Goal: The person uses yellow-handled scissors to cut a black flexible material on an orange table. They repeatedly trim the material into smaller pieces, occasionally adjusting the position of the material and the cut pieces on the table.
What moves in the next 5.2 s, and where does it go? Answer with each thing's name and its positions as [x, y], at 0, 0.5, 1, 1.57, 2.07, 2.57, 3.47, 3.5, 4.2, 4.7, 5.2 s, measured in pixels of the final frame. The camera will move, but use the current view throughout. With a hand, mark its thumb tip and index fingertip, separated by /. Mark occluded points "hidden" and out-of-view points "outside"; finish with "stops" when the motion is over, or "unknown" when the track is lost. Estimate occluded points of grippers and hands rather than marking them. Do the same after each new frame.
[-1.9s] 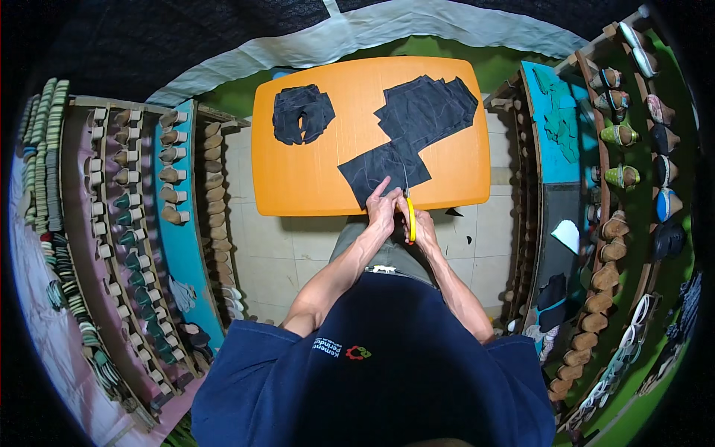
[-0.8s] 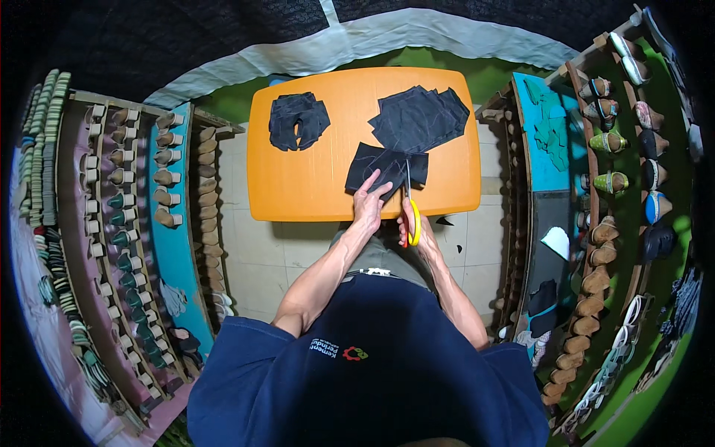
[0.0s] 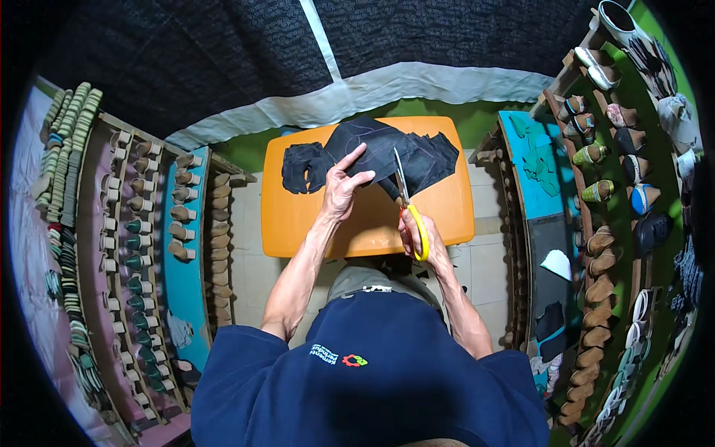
yellow-handled scissors: [408, 206] [406, 212] [407, 214] [405, 213] [412, 206] [416, 210] [399, 220] [399, 221] stops
black material piece with traced pattern: [370, 151] [368, 160] [374, 175] [374, 172] [380, 168] [383, 169] [374, 181] [375, 181] [364, 171] [361, 171] [368, 177]
left hand: [372, 177]/[366, 147] [369, 175]/[363, 152] [375, 191]/[366, 166] [371, 191]/[359, 163] [378, 191]/[368, 159] [377, 190]/[369, 157] [382, 190]/[369, 173] [382, 190]/[369, 173] [368, 189]/[371, 164] [363, 187]/[367, 162] [367, 199]/[373, 168]
right hand: [404, 209]/[405, 231] [403, 217]/[399, 234] [408, 217]/[396, 235] [404, 218]/[398, 238] [408, 214]/[398, 227] [412, 216]/[406, 230] [389, 228]/[394, 243] [389, 227]/[394, 242] [390, 232]/[402, 247] stops

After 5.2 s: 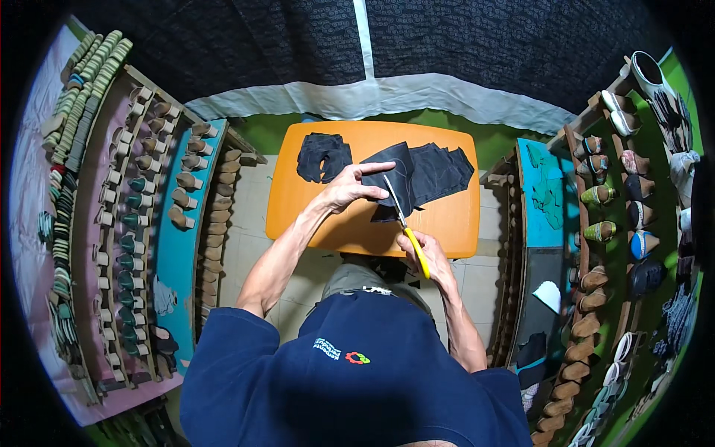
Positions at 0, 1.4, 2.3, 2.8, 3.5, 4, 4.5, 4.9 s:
right hand: [396, 238]/[407, 253] [404, 235]/[410, 253] [410, 231]/[410, 253] stops

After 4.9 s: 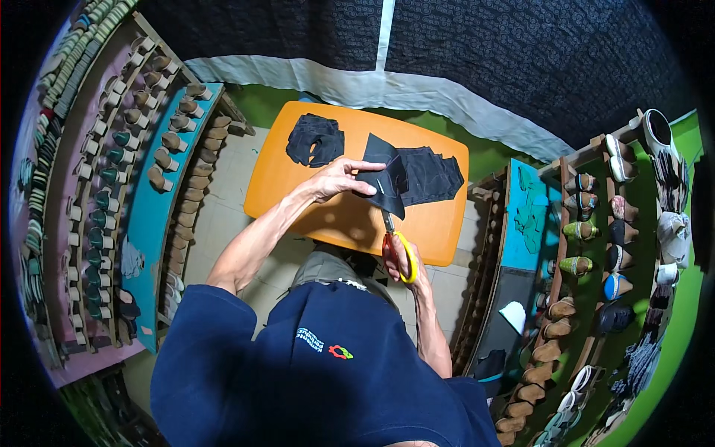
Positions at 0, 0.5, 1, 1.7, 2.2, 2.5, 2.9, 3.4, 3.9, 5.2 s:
yellow-handled scissors: [392, 231] [389, 230] [392, 229] [383, 235] [378, 243] [378, 241] [378, 238] [380, 236] [383, 218] [437, 190]
black material piece with traced pattern: [381, 177] [377, 178] [378, 176] [367, 191] [363, 207] [362, 204] [366, 209] [369, 206] [371, 196] [401, 193]
left hand: [371, 191]/[383, 169] [370, 196]/[383, 172] [377, 191]/[385, 166] [370, 203]/[373, 177] [367, 219]/[367, 193] [366, 210]/[364, 189] [370, 218]/[367, 192] [371, 215]/[368, 193] [371, 207]/[372, 186] [376, 201]/[387, 188]
right hand: [395, 235]/[389, 256] [392, 233]/[384, 254] [394, 232]/[388, 254] [379, 239]/[381, 259] [374, 243]/[375, 266] [372, 243]/[374, 266] [372, 238]/[370, 260] [375, 236]/[374, 259] [377, 217]/[375, 240] [403, 198]/[418, 197]

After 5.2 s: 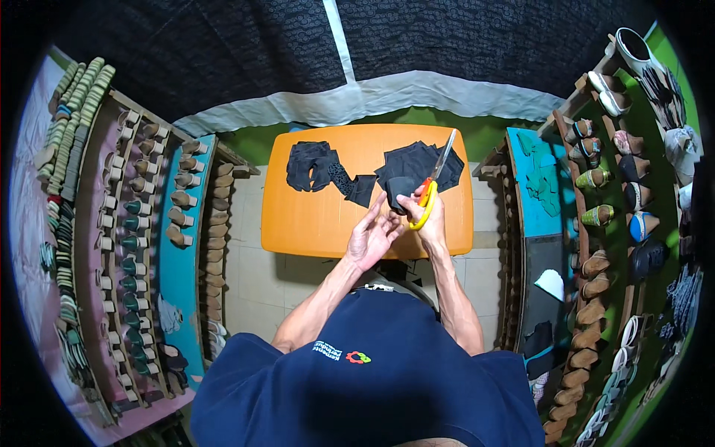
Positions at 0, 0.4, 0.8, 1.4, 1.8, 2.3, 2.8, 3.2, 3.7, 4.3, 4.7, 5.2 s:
yellow-handled scissors: [432, 181] [454, 187] [402, 235] [394, 225] [393, 224] [395, 225] [394, 225] [393, 222] [397, 220] [400, 218] [426, 221] [408, 221]
black material piece with traced pattern: [399, 193] [407, 189] [375, 166] [366, 184] [366, 184] [368, 180] [365, 179] [366, 182] [366, 182] [368, 185] [375, 242] [373, 227]
left hand: [376, 207]/[385, 192] [391, 192]/[389, 176] [386, 173]/[376, 153] [383, 191]/[372, 170] [381, 192]/[370, 170] [377, 189]/[371, 166] [371, 187]/[368, 163] [378, 190]/[374, 169] [383, 192]/[379, 170] [386, 189]/[382, 173] [379, 246]/[392, 233] [378, 217]/[378, 204]
right hand: [402, 198]/[417, 193] [424, 195]/[431, 199] [393, 241]/[392, 249] [385, 231]/[385, 244] [386, 230]/[384, 243] [387, 232]/[392, 249] [386, 234]/[397, 251] [392, 229]/[387, 245] [397, 224]/[393, 243] [393, 221]/[392, 241] [395, 231]/[407, 229] [382, 235]/[393, 237]

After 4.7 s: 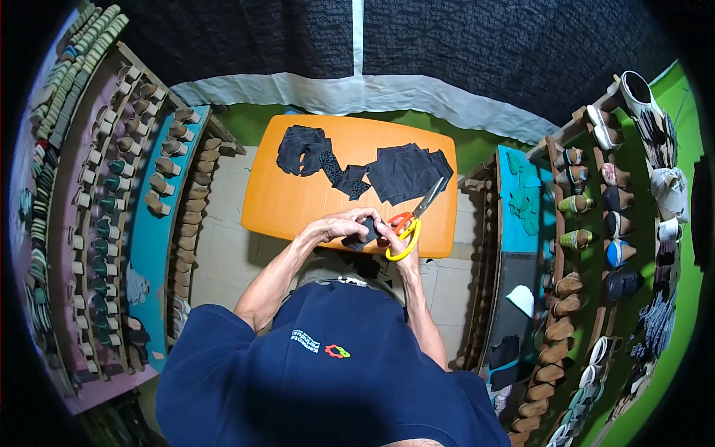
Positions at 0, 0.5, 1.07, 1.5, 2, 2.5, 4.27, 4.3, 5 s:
yellow-handled scissors: [413, 219] [396, 216] [374, 233] [375, 231] [377, 229] [381, 224] [389, 213] stops
black material piece with traced pattern: [361, 232] [360, 218] [353, 177] [353, 179] [356, 176] [361, 179] [366, 190] stops
left hand: [364, 237]/[378, 226] [367, 208]/[368, 196] [361, 189]/[364, 157] [363, 192]/[367, 160] [363, 191]/[367, 163] [368, 190]/[370, 162] [379, 200]/[378, 171] [379, 200]/[378, 171] [370, 197]/[370, 171]
right hand: [382, 224]/[393, 224] [368, 226]/[378, 230] [361, 242]/[368, 251] [361, 241]/[370, 253] [365, 240]/[372, 250] [369, 233]/[378, 245] [377, 218]/[380, 234] stops

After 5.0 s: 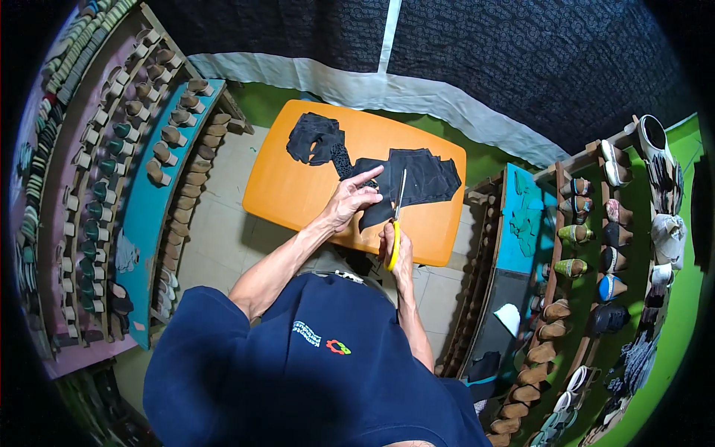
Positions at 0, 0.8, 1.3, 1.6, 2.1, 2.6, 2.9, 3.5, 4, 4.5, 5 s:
yellow-handled scissors: [397, 220] [389, 214] [393, 216] [393, 217] [396, 218] [395, 243] [397, 250] [405, 247] [410, 232] [430, 221] [451, 195]
black material piece with traced pattern: [377, 192] [374, 181] [376, 185] [376, 187] [371, 182] [311, 136] [310, 143] stops
black material offcut with patterned underside: [344, 167] [344, 167] [344, 167] [344, 167] [344, 167] [344, 167] [366, 164] [388, 230] [396, 169] [413, 220] [445, 189]
left hand: [379, 197]/[381, 172] [384, 190]/[385, 166] [388, 194]/[389, 170] [390, 195]/[390, 170] [377, 191]/[371, 160] [326, 154]/[304, 138] [354, 180]/[349, 171] [367, 235]/[366, 233] [361, 193]/[355, 180] [385, 224]/[395, 212] [397, 194]/[404, 165]
right hand: [385, 222]/[381, 235] [378, 218]/[376, 234] [380, 218]/[378, 233] [382, 217]/[381, 234] [386, 221]/[384, 239] [385, 247]/[387, 267] [387, 253]/[389, 271] [391, 250]/[393, 263] [396, 232]/[392, 240] [399, 231]/[413, 229] [424, 211]/[437, 203]

